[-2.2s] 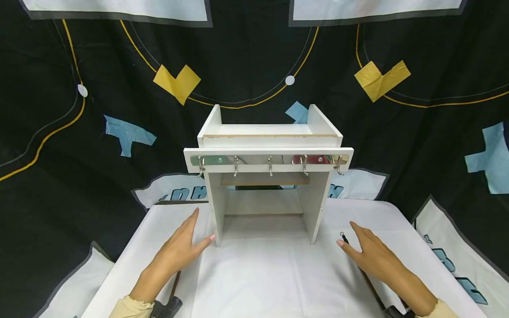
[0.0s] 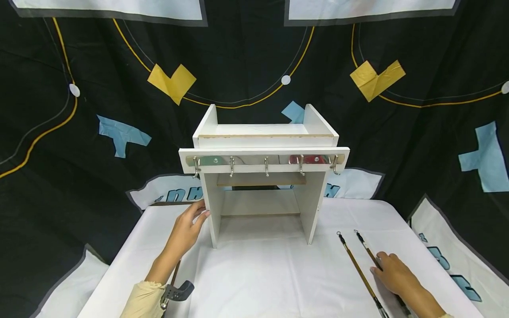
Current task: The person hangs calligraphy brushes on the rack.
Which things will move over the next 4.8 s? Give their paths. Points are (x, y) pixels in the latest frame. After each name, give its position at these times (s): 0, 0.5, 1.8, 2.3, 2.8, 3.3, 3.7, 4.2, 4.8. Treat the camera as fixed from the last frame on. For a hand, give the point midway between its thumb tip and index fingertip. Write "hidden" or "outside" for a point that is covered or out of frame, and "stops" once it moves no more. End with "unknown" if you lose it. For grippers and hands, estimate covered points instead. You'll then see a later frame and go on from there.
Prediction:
dark brown calligraphy brush with white label: (382, 272) (381, 272) (383, 263) (378, 251) (363, 246) (352, 243) (341, 236) (330, 229) (319, 229)
right hand: (368, 263) (368, 263) (372, 255) (365, 242) (351, 239) (340, 236) (330, 229) (320, 223) (309, 222)

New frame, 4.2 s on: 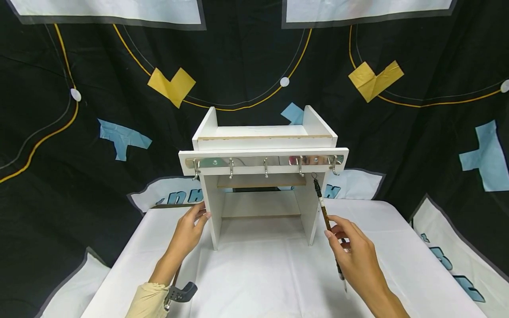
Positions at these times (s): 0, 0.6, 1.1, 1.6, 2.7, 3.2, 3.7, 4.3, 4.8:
dark brown calligraphy brush with white label: (329, 230) (319, 230) (315, 228) (313, 226) (302, 216) (299, 214) (298, 214) stops
right hand: (319, 224) (309, 223) (306, 221) (303, 219) (293, 214) (290, 213) (289, 216) (287, 218) (290, 220)

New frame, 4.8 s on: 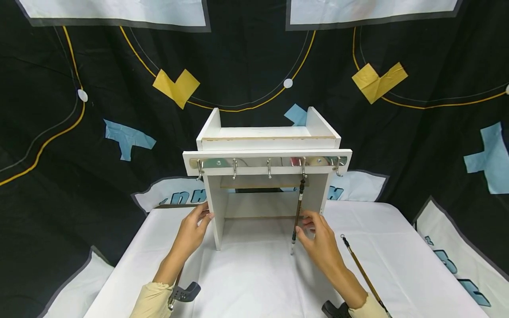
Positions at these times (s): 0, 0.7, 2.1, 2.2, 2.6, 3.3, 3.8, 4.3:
right hand: (293, 220) (327, 236) (361, 270) (361, 270) (359, 272) stops

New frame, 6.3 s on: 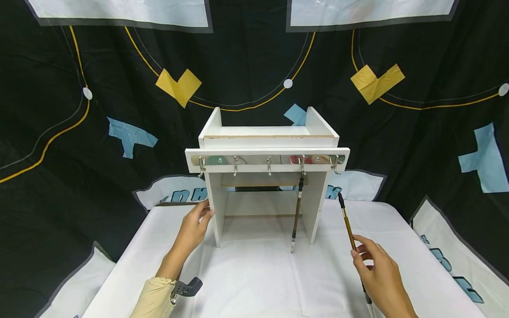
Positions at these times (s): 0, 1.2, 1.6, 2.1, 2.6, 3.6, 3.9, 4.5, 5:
golden brown calligraphy brush: (355, 251) (328, 236) (314, 234) (303, 232) (294, 232) (288, 230) (287, 229) (283, 229) (278, 225)
right hand: (345, 242) (319, 228) (305, 226) (295, 227) (285, 228) (279, 227) (278, 225) (275, 226) (271, 224)

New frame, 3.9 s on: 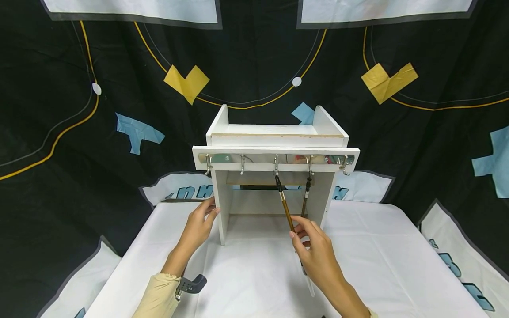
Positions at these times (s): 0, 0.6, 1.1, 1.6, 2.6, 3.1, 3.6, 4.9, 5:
golden brown calligraphy brush: (293, 230) (289, 229) (284, 225) (281, 222) (277, 216) stops
right hand: (284, 225) (281, 225) (277, 224) (273, 222) (269, 223) (267, 225) (274, 223) (330, 202) (329, 202)

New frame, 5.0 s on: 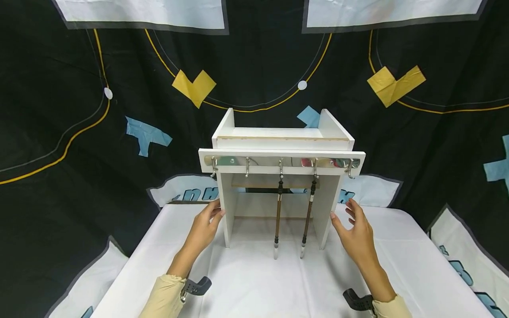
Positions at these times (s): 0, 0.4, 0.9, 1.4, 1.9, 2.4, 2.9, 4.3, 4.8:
left hand: (219, 204) (219, 205) (219, 205) (213, 210) (191, 234) (185, 257) (184, 267) (186, 264) (189, 260)

